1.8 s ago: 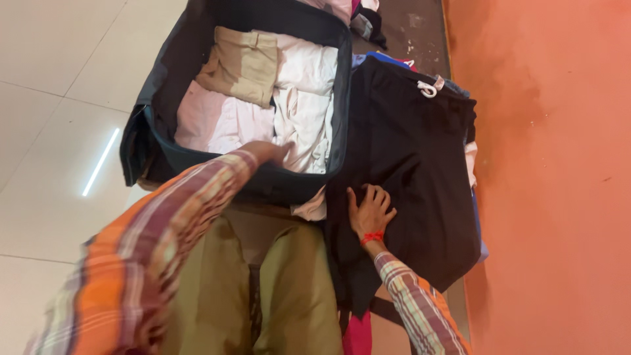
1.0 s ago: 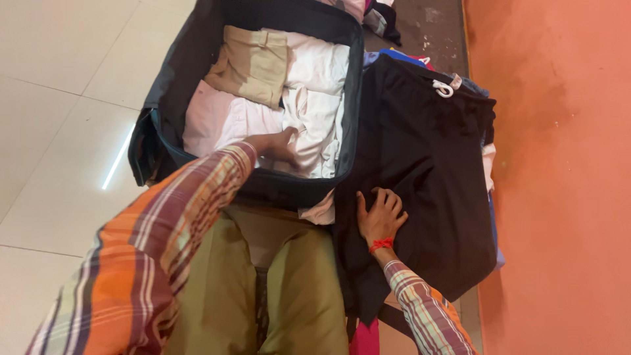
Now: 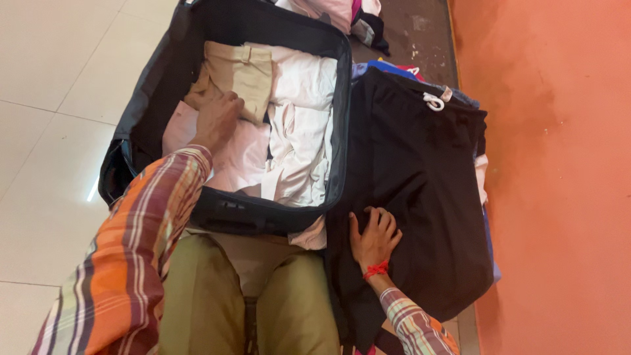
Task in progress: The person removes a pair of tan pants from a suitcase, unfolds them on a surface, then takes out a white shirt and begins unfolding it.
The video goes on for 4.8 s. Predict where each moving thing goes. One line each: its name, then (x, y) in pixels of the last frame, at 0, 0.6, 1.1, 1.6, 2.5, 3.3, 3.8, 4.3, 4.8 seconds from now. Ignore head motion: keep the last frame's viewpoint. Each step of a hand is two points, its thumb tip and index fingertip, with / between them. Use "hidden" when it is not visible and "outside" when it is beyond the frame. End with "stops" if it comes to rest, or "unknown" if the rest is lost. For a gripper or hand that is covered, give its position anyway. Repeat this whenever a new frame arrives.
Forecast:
tan pants: (235, 80) (239, 95) (224, 66) (242, 143) (275, 215) (297, 257) (276, 267) (275, 270) (298, 253)
left hand: (232, 113)/(239, 109) (239, 113)/(246, 101) (210, 45)/(208, 30) (256, 174)/(255, 159) (264, 240)/(290, 222) (302, 314)/(305, 277) (272, 246)/(285, 237) (279, 260)/(292, 244) (261, 247)/(269, 238)
right hand: (352, 215)/(368, 210) (353, 214)/(369, 210) (353, 215)/(369, 211) (352, 214)/(367, 209) (343, 231)/(308, 236) (324, 258)/(322, 239) (284, 337)/(297, 252) (283, 290)/(295, 250) (356, 235)/(346, 226)

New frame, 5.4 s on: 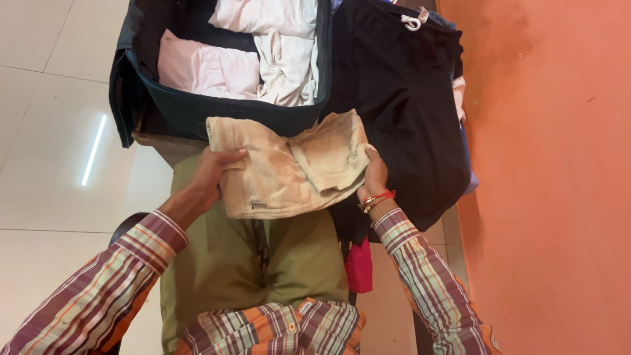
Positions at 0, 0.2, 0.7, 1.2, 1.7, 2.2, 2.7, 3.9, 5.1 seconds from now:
tan pants: (286, 168) (285, 166) (274, 165) (272, 165) (270, 163) (273, 160) (293, 163) (296, 165) (309, 167)
left hand: (244, 152)/(250, 146) (239, 149)/(245, 145) (218, 137)/(230, 135) (219, 131)/(238, 131) (214, 131)/(229, 129) (200, 123)/(212, 121) stops
right hand: (368, 148)/(361, 145) (368, 153)/(379, 153) (356, 167)/(356, 168) (318, 163)/(320, 160) (296, 180)/(303, 173) (359, 159)/(358, 154) (420, 162)/(420, 158) (376, 168)/(380, 142) (466, 179)/(484, 178)

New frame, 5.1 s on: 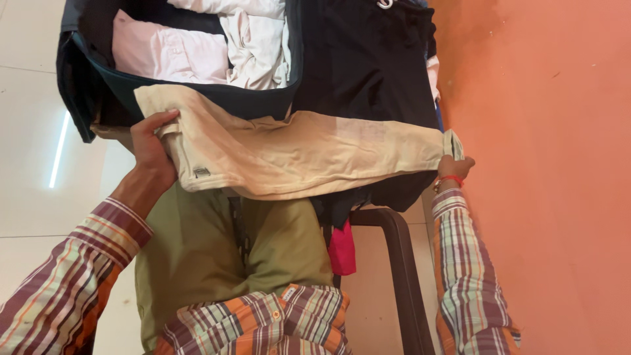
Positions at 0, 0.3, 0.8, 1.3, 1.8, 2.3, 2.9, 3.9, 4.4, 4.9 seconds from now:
left hand: (171, 113)/(182, 110) (171, 113)/(183, 111) (175, 127)/(143, 110) (194, 180)/(189, 158) (187, 189)/(191, 184) (202, 149)/(198, 143) (170, 138)/(174, 123) (137, 98)/(141, 92) (148, 107)/(146, 96) (150, 99)/(143, 95)
right hand: (449, 158)/(466, 156) (419, 130)/(438, 122) (361, 130)/(365, 124) (396, 143)/(402, 141) (410, 157)/(419, 157) (411, 159)/(411, 164) (425, 154)/(426, 156) (446, 158)/(450, 154) (449, 167)/(459, 164) (452, 174)/(444, 168)

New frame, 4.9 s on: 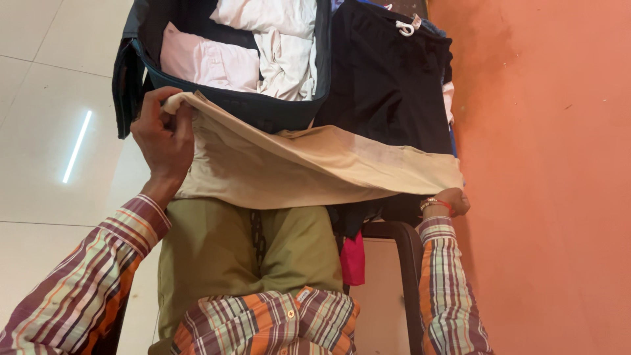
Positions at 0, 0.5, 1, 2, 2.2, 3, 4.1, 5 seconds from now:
tan pants: (306, 165) (302, 155) (297, 152) (298, 146) (291, 147) (292, 146) (291, 136) (282, 143)
left hand: (184, 100)/(178, 95) (190, 104)/(186, 75) (214, 118)/(184, 67) (210, 105)/(187, 63) (209, 104)/(185, 63) (211, 102)/(185, 62) (222, 99)/(193, 53) (167, 103)/(134, 80)
right hand: (456, 195)/(450, 188) (466, 131)/(471, 125) (409, 108)/(417, 97) (426, 131)/(429, 120) (428, 132)/(428, 119) (420, 125)/(436, 128) (356, 94)/(357, 92) (331, 116)/(348, 84)

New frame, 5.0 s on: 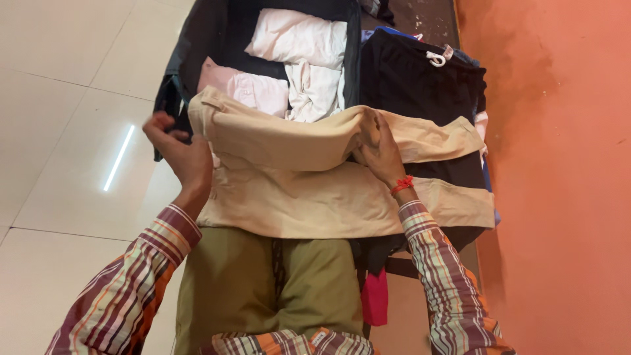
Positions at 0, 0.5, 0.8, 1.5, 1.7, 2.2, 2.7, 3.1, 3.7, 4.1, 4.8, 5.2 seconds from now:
tan pants: (311, 173) (313, 175) (325, 180) (347, 201) (349, 194) (359, 180) (379, 177) (435, 159) (533, 239) (493, 344) (437, 189) (429, 161)
left hand: (198, 136)/(169, 116) (230, 134)/(225, 132) (271, 164)/(274, 144) (308, 206)/(297, 169) (293, 203)/(290, 174) (254, 162)/(252, 144) (294, 143)/(305, 129) (384, 134)/(359, 84) (430, 221)/(396, 143) (434, 233)/(419, 177) (405, 139)/(401, 95) (399, 119)/(381, 80)
right hand: (360, 144)/(378, 110) (358, 147)/(373, 114) (328, 150)/(350, 110) (331, 168)/(339, 156) (343, 162)/(350, 147) (401, 141)/(408, 122) (423, 155)/(425, 130) (487, 171)/(494, 148) (557, 226)/(571, 209) (580, 228)/(593, 215) (537, 181)/(544, 173) (520, 151)/(526, 141)

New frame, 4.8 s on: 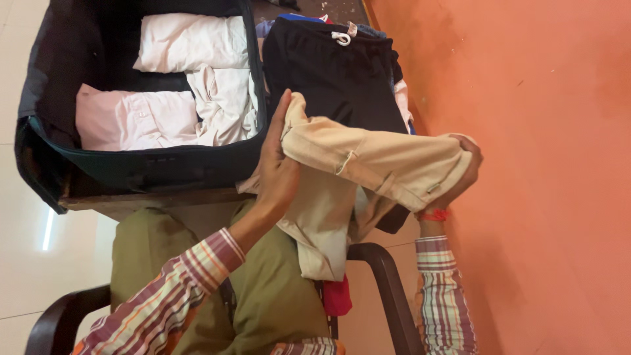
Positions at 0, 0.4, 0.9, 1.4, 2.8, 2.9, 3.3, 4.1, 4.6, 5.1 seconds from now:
tan pants: (355, 177) (350, 150) (337, 139) (338, 144) (337, 131) (334, 133) (332, 121) stops
left hand: (303, 136)/(286, 91) (306, 112)/(276, 76) (289, 75)/(281, 56) (287, 55)/(285, 47) (318, 98)/(323, 63) (314, 115)/(325, 89) (310, 180)/(324, 161) (348, 199)/(354, 177) stops
right hand: (449, 144)/(455, 135) (434, 117)/(437, 105) (407, 93)/(397, 85) (392, 92)/(392, 89) (372, 90)/(375, 81) (369, 101)/(371, 92) (379, 146)/(383, 132) (415, 170)/(415, 173) (392, 193)/(396, 202) (443, 196)/(444, 206)

